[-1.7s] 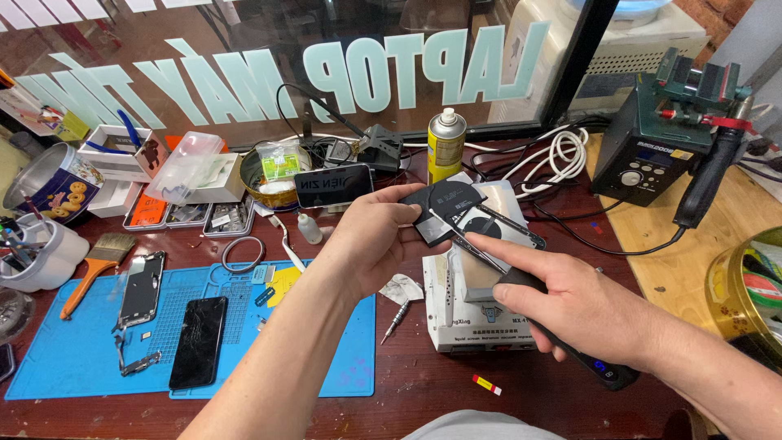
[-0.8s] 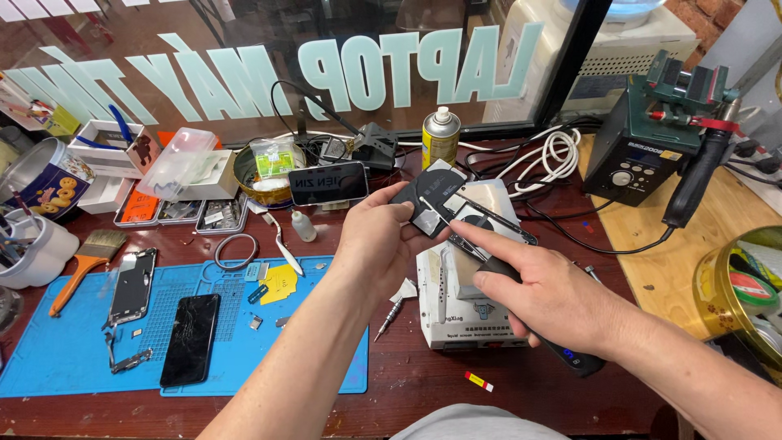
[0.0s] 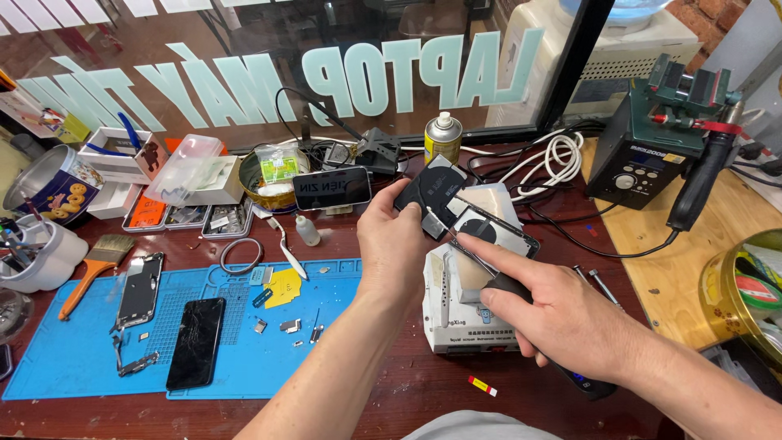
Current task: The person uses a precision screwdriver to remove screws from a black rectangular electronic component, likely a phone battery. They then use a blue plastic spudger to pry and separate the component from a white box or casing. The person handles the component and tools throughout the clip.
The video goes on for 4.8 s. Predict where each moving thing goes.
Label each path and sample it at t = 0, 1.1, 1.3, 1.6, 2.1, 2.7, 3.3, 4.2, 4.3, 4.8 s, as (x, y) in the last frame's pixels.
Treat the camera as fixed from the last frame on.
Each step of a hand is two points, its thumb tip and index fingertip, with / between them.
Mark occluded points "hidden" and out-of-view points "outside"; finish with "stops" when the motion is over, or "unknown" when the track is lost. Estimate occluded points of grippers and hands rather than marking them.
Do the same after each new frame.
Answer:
black L-shaped phone battery: (430, 194) (404, 203) (407, 201) (409, 197) (409, 195) (409, 198) (407, 180) (397, 190) (395, 188) (404, 184)
black electric screwdriver-style rotary tool: (523, 306) (504, 313) (502, 296) (495, 293) (503, 301) (507, 307) (491, 273) (476, 286) (473, 287) (495, 297)
left hand: (417, 203)/(418, 180) (389, 216)/(390, 196) (389, 216)/(393, 195) (391, 211)/(393, 191) (394, 208)/(398, 187) (393, 211)/(389, 192) (390, 202)/(392, 181) (380, 208)/(382, 187) (380, 207)/(380, 187) (393, 199)/(391, 179)
right hand: (485, 297)/(466, 241) (464, 307)/(434, 242) (467, 291)/(443, 233) (460, 290)/(434, 232) (468, 298)/(442, 239) (480, 309)/(445, 243) (458, 277)/(434, 217) (440, 284)/(418, 226) (438, 283)/(419, 228) (468, 297)/(441, 238)

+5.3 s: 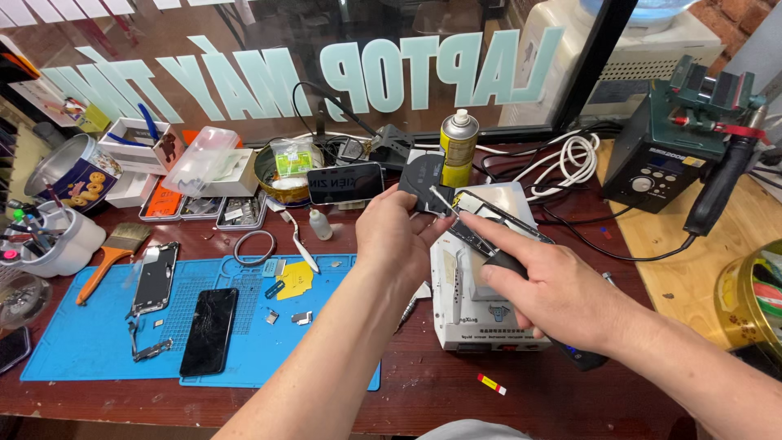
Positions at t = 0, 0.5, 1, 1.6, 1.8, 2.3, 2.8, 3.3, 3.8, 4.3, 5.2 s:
black L-shaped phone battery: (425, 182) (425, 180) (423, 176) (437, 188) (433, 181) (409, 200) (376, 200) (374, 209) (389, 203) (391, 203) (374, 173)
black electric screwdriver-style rotary tool: (517, 280) (510, 287) (502, 288) (519, 224) (508, 223) (492, 224) (473, 254) (468, 259) (474, 268) (478, 267) (489, 271)
left hand: (411, 198)/(415, 178) (408, 191)/(410, 178) (406, 189)/(409, 177) (435, 200)/(443, 197) (433, 197)/(434, 193) (424, 205)/(414, 207) (391, 194)/(390, 201) (367, 205)/(380, 200) (379, 202)/(388, 198) (385, 202)/(392, 198) (386, 184)/(385, 181)
right hand: (483, 274)/(462, 219) (476, 286)/(452, 228) (470, 287)/(447, 229) (481, 195)/(485, 181) (470, 205)/(477, 180) (455, 210)/(460, 178) (432, 245)/(431, 208) (446, 263)/(423, 204) (449, 266)/(423, 210) (459, 268)/(427, 212) (457, 265)/(430, 213)

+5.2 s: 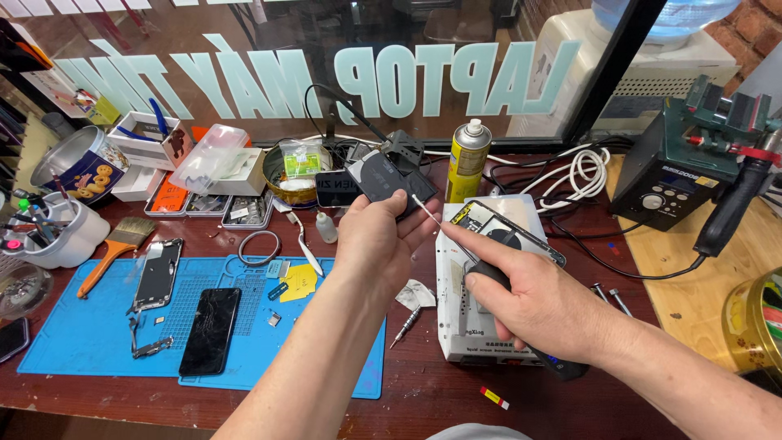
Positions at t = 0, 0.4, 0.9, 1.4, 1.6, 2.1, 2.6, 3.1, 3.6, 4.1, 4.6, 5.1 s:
black L-shaped phone battery: (386, 181) (389, 187) (394, 202) (358, 207) (353, 212) (376, 211) (361, 216) (359, 202) (375, 194) (401, 213) (397, 218) (367, 202)
black electric screwdriver-style rotary tool: (501, 288) (501, 290) (537, 271) (490, 256) (493, 258) (509, 254) (476, 243) (476, 253) (512, 302) (549, 323) (540, 327) (490, 305)
left hand: (398, 193)/(397, 189) (398, 194)/(397, 194) (390, 221)/(375, 203) (341, 195)/(345, 194) (345, 204)/(343, 201) (364, 212)/(363, 205) (342, 211)/(347, 210) (359, 205)/(354, 196) (384, 197)/(386, 182) (407, 217)/(413, 199) (402, 221)/(403, 203) (373, 205)/(373, 190)
right hand: (469, 281)/(442, 225) (471, 283)/(445, 230) (498, 244)/(483, 195) (452, 261)/(432, 207) (445, 256)/(443, 225) (464, 243)/(463, 215) (432, 237)/(438, 208) (425, 240)/(435, 204) (478, 302)/(454, 239) (506, 325)/(471, 260) (498, 325)/(461, 261) (457, 303)/(431, 244)

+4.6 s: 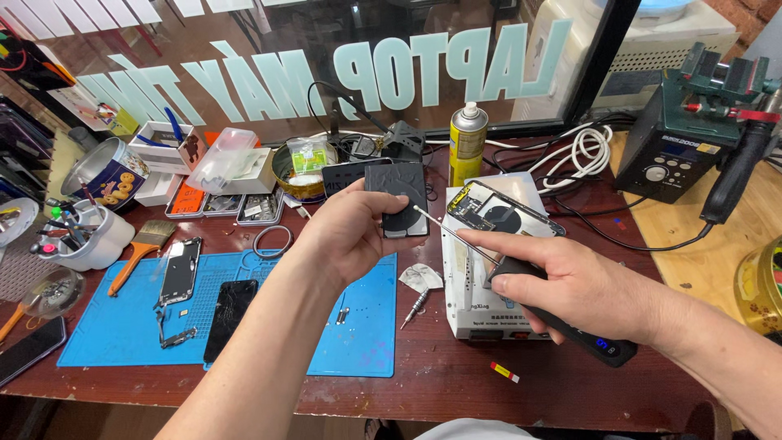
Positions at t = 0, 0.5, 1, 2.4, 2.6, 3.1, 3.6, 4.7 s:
black L-shaped phone battery: (397, 196) (369, 184) (366, 184) (361, 182) (349, 180) (356, 185) (363, 189) (360, 181)
black electric screwdriver-style rotary tool: (535, 287) (487, 270) (478, 271) (471, 279) (458, 277) (460, 278) (449, 273) (447, 271)
left hand: (402, 197)/(403, 181) (375, 185)/(375, 172) (370, 186)/(373, 176) (374, 183)/(369, 172) (360, 185)/(356, 173) (367, 187)/(361, 175) (371, 191)/(363, 183) (367, 181)/(359, 172)
right hand: (495, 287)/(459, 232) (456, 269)/(430, 218) (440, 268)/(421, 220) (438, 273)/(417, 227) (435, 272)/(417, 223) (432, 272)/(417, 221) (415, 263)/(403, 216) (412, 260)/(404, 215)

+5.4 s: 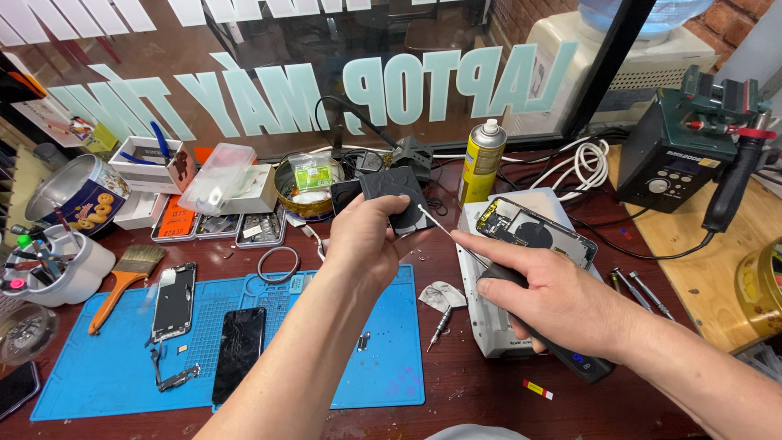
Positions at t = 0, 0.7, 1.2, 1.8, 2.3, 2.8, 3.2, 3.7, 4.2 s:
black L-shaped phone battery: (395, 197) (397, 201) (393, 204) (394, 203) (392, 203) (395, 190) (396, 208) (397, 214) (383, 207)
black electric screwdriver-style rotary tool: (517, 293) (524, 299) (516, 309) (513, 306) (509, 302) (512, 300) (511, 298) (506, 309) (507, 313)
left hand: (402, 199)/(402, 188) (405, 202)/(403, 192) (401, 206)/(394, 198) (404, 206)/(397, 196) (404, 207)/(397, 196) (401, 193)/(395, 184) (403, 208)/(394, 201) (404, 212)/(397, 204) (392, 208)/(384, 197)
right hand: (478, 289)/(452, 234) (487, 292)/(461, 245) (480, 298)/(451, 256) (479, 292)/(454, 255) (477, 289)/(450, 252) (481, 289)/(456, 242) (473, 289)/(451, 238) (471, 299)/(449, 250) (473, 307)/(446, 248)

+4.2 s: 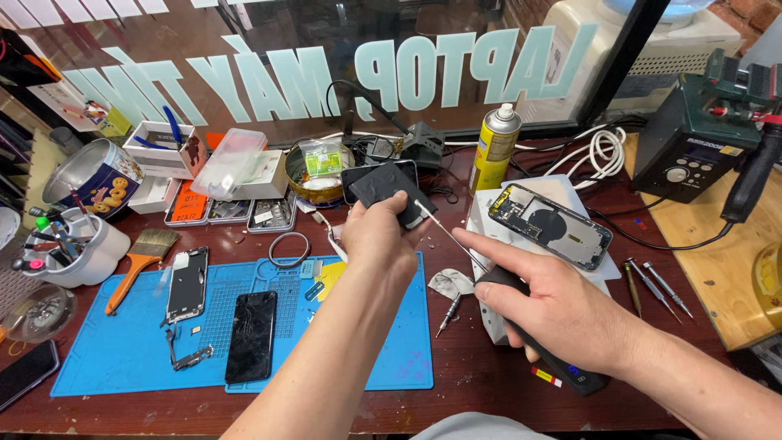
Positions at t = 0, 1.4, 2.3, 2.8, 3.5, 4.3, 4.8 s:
black L-shaped phone battery: (391, 193) (409, 183) (408, 184) (407, 182) (414, 185) stops
black electric screwdriver-style rotary tool: (516, 299) (511, 283) (513, 292) (516, 293) (510, 287) (513, 292) (519, 289)
left hand: (400, 195)/(392, 184) (411, 185)/(406, 173) (408, 186)/(405, 173) (409, 183)/(406, 174) (409, 188)/(418, 188) (410, 184)/(420, 183) (412, 182)/(420, 177)
right hand: (481, 293)/(455, 235) (478, 271)/(462, 221) (482, 283)/(459, 230) (481, 284)/(463, 231) (477, 274)/(458, 222) (478, 282)/(459, 232) (488, 282)/(463, 230)

